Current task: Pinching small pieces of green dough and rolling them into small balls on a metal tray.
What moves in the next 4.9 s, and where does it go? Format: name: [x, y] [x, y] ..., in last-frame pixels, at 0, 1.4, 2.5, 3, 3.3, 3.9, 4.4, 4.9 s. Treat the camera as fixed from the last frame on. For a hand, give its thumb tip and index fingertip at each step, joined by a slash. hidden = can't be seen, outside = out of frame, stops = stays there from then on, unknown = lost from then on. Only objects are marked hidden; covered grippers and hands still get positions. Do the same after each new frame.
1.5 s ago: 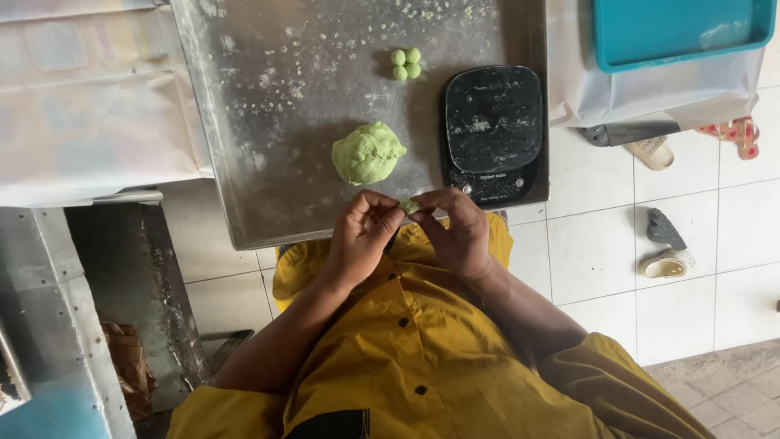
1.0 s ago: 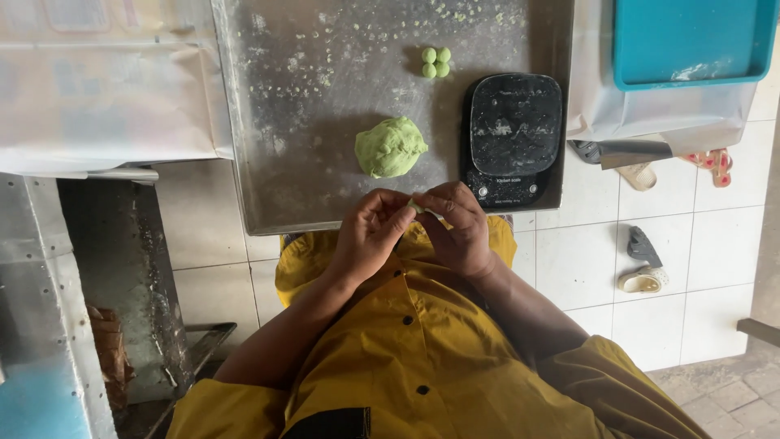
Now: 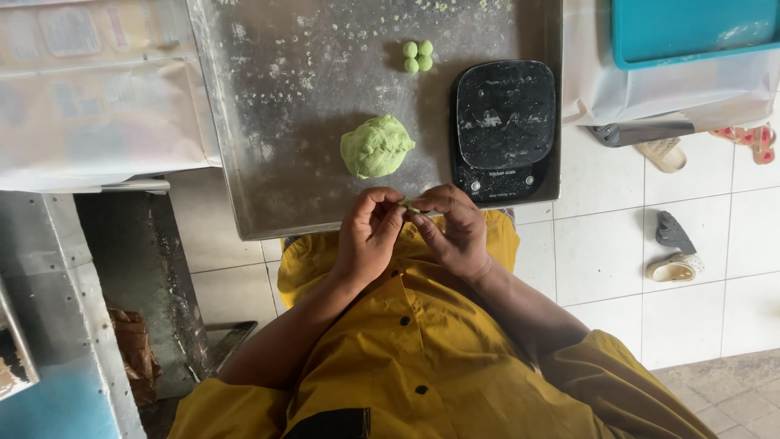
left hand: [401, 205]/[401, 199] [388, 209]/[393, 207] [410, 209]/[410, 201] [394, 194]/[394, 189] [395, 198]/[407, 194] [403, 200]/[411, 198] [415, 211]/[412, 194] [406, 216]/[403, 187]
right hand: [413, 217]/[415, 203] [392, 221]/[393, 205] [417, 215]/[421, 207] [405, 210]/[415, 203] [403, 205]/[410, 187] [409, 219]/[413, 198] [419, 212]/[424, 204] [402, 231]/[408, 209]

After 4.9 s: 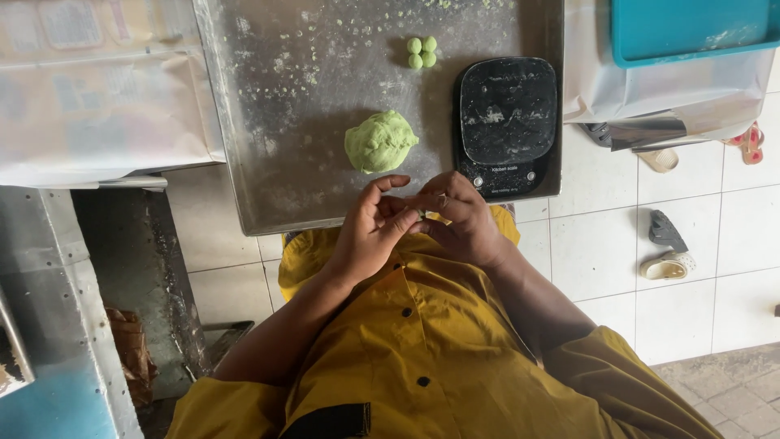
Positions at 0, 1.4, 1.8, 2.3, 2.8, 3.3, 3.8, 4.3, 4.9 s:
small piece of green dough: [420, 213] [418, 203] [416, 196] [420, 202] [419, 213] [418, 203] [408, 200] stops
left hand: [411, 210]/[407, 182] [404, 195]/[409, 189] [413, 199]/[412, 190] [416, 200]/[421, 195] [414, 213]/[420, 193] [413, 217]/[406, 195] [397, 193]/[397, 194] [406, 197]/[407, 192] [407, 208]/[401, 189]
right hand: [407, 225]/[413, 203] [417, 209]/[425, 189] [429, 199]/[417, 186] [428, 201]/[420, 188] [425, 206]/[423, 202] [415, 206]/[415, 202] [408, 214]/[412, 197] [411, 208]/[419, 187] [411, 208]/[421, 194]

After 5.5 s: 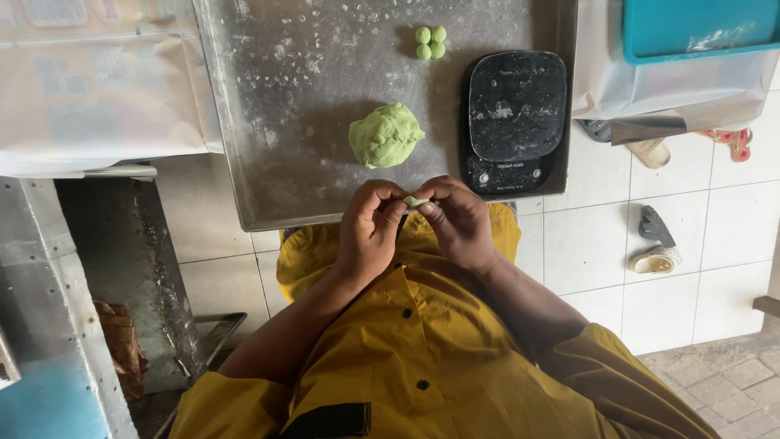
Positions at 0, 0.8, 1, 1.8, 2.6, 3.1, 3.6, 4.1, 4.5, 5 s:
small piece of green dough: [414, 201] [419, 196] [419, 191] [408, 196] [415, 196] [432, 202] [421, 198] [407, 196] stops
left hand: [402, 196]/[403, 195] [417, 196]/[415, 187] [416, 194]/[410, 186] [400, 194]/[406, 193] [408, 194]/[410, 187] [427, 204]/[429, 178] [412, 200]/[410, 196] [400, 196]/[397, 187] [403, 200]/[405, 177] [407, 204]/[398, 189]
right hand: [414, 204]/[413, 197] [424, 198]/[421, 186] [424, 199]/[427, 188] [405, 206]/[417, 183] [421, 200]/[428, 195] [436, 203]/[440, 189] [427, 201]/[421, 186] [409, 211]/[409, 189] [413, 197]/[413, 182] [417, 204]/[413, 193]

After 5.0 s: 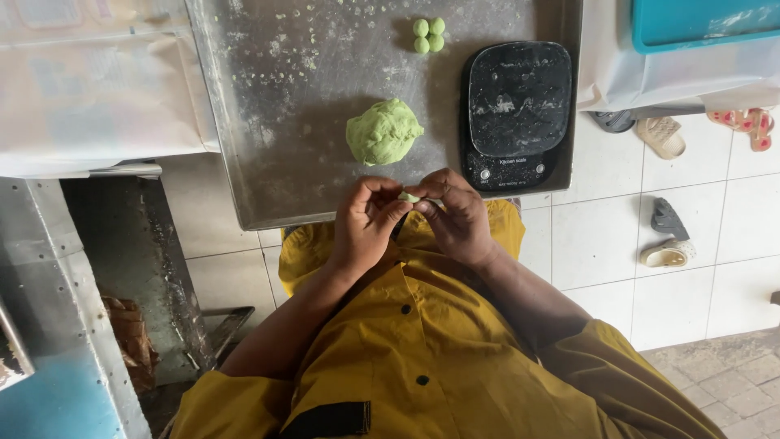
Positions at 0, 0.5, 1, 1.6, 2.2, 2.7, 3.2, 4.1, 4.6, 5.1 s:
small piece of green dough: [409, 198] [424, 199] [418, 202] [409, 199] [403, 198] [417, 198] [430, 187] [406, 202] stops
left hand: [405, 202]/[395, 186] [419, 201]/[415, 195] [420, 205]/[418, 183] [397, 201]/[397, 204] [398, 197]/[398, 191] [416, 202]/[415, 199] [431, 198]/[429, 185] [402, 205]/[402, 195] [391, 197]/[395, 192] [396, 196]/[394, 189]
right hand: [414, 203]/[410, 191] [429, 190]/[427, 186] [421, 205]/[419, 195] [403, 209]/[409, 189] [404, 213]/[405, 196] [411, 213]/[416, 191] [424, 193]/[430, 182] [408, 202]/[409, 199] [405, 201]/[410, 188] [405, 209]/[404, 191]

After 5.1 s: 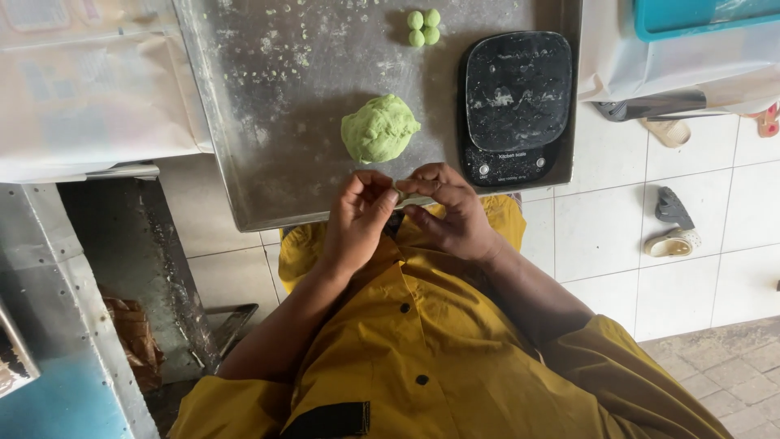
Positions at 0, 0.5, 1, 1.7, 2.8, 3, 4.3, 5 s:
small piece of green dough: [400, 194] [422, 184] [397, 185] [398, 199] [414, 196] [411, 199] [403, 199] [417, 197]
left hand: [393, 194]/[391, 186] [413, 192]/[416, 184] [397, 190]/[397, 190] [390, 192]/[394, 188] [421, 200]/[418, 190] [412, 200]/[413, 189] [400, 209]/[393, 199] [415, 205]/[403, 186]
right hand: [403, 207]/[401, 189] [420, 190]/[424, 180] [400, 208]/[400, 176] [406, 207]/[408, 186] [414, 199]/[424, 196] [410, 221]/[421, 192] [403, 199]/[405, 192] [411, 213]/[412, 192]

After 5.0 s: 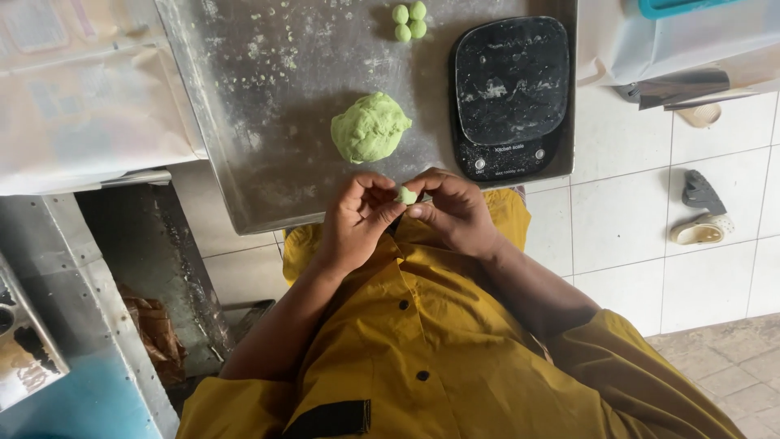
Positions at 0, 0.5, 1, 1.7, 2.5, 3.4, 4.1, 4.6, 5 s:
small piece of green dough: [406, 195] [394, 192] [392, 196] [389, 187] [402, 187] [390, 186] [406, 164] [371, 211] hidden
left hand: [405, 203]/[393, 184] [402, 197]/[398, 178] [385, 200]/[380, 187] [378, 189]/[383, 195] [398, 193]/[395, 180] [377, 190]/[377, 183] [376, 159]/[387, 152] [315, 148]/[407, 132] [264, 179]/[364, 136]
right hand: [400, 212]/[401, 191] [399, 205]/[400, 190] [387, 200]/[386, 191] [400, 192]/[390, 191] [400, 192]/[402, 187] [390, 203]/[395, 178] [406, 174]/[416, 152] [370, 238]/[373, 170] [332, 274]/[311, 173]

